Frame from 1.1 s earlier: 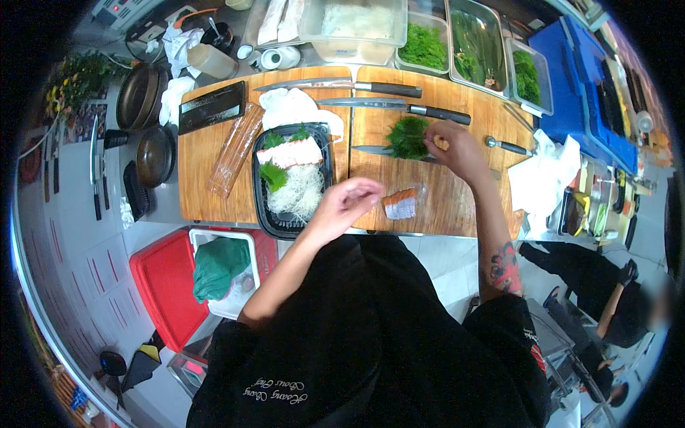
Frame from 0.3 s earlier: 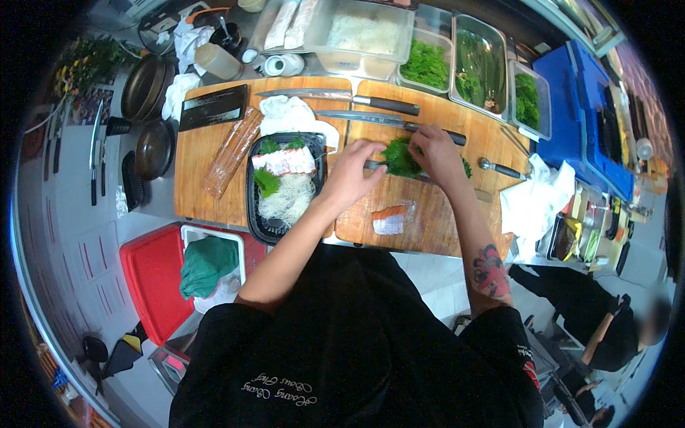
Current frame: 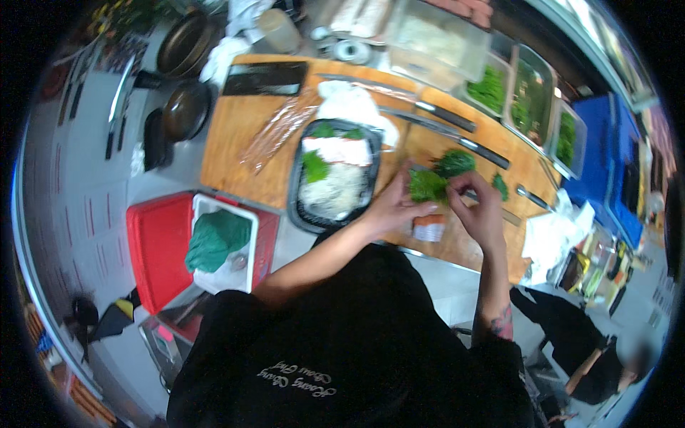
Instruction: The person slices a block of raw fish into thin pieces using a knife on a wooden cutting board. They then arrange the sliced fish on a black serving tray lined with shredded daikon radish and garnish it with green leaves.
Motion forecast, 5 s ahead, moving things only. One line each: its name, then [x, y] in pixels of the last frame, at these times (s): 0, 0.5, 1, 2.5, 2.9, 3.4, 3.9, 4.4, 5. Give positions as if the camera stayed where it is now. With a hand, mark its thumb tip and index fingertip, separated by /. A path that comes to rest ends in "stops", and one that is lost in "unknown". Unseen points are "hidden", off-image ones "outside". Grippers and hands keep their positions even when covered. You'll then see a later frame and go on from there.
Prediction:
green shiso leaf: [427, 186] [334, 175] [344, 168] [335, 169] [331, 162] [346, 173] stops
plastic-wrapped bamboo sushi mat: [280, 131] [280, 131] [280, 131] [280, 131] [280, 131] [280, 131] [284, 131] [180, 179] [176, 164]
black tray of pink fish slices: [462, 9] [462, 9] [462, 9] [462, 9] [462, 9] [452, 4] [461, 11] [388, 107] [261, 146]
small bunch of pink fish slices: hidden hidden hidden hidden outside outside outside [337, 94] [243, 148]
left hand: [427, 204]/[415, 163] [329, 182]/[328, 172] [336, 181]/[333, 164] [325, 161]/[323, 153] [323, 170]/[328, 159] [288, 172]/[287, 151] [270, 174]/[257, 151] [187, 215]/[182, 205] [200, 194]/[186, 182]
right hand: [448, 192]/[452, 188] [346, 187]/[354, 178] [361, 178]/[364, 168] [344, 181]/[351, 174] [341, 174]/[345, 169] [499, 24]/[496, 27] [508, 31]/[501, 32] [458, 120]/[460, 112] [301, 134]/[304, 133]

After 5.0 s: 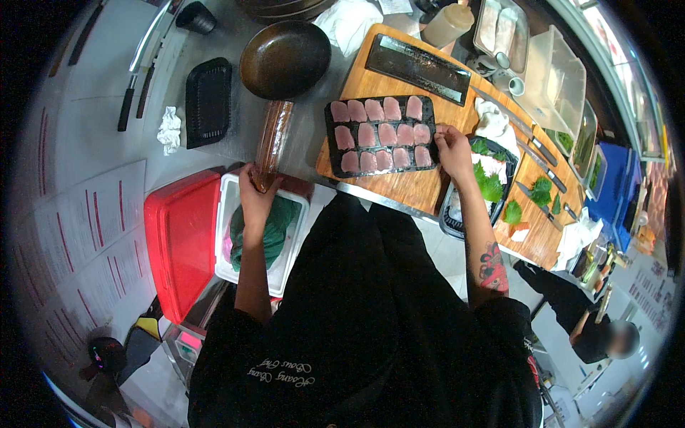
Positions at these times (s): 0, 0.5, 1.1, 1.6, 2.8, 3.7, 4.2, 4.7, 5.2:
plastic-wrapped bamboo sushi mat: [273, 142] [290, 123] [262, 126] stops
small bunch of pink fish slices: [367, 135] [367, 135] [355, 139] [341, 140] [347, 113] [349, 115] [355, 113] [358, 111] [349, 113]
left hand: [276, 180]/[253, 164] [278, 156]/[268, 132] [347, 147]/[344, 129] [342, 145]/[343, 137] [342, 123]/[347, 102] [345, 121]/[350, 113] [350, 119]/[351, 107] [354, 119]/[356, 110] [348, 117]/[352, 107]
right hand: [435, 134]/[435, 133] [410, 151]/[410, 141] [363, 142]/[372, 130] [364, 143]/[369, 142] [358, 116]/[357, 103] [372, 116]/[378, 108] [364, 120]/[366, 106] stops

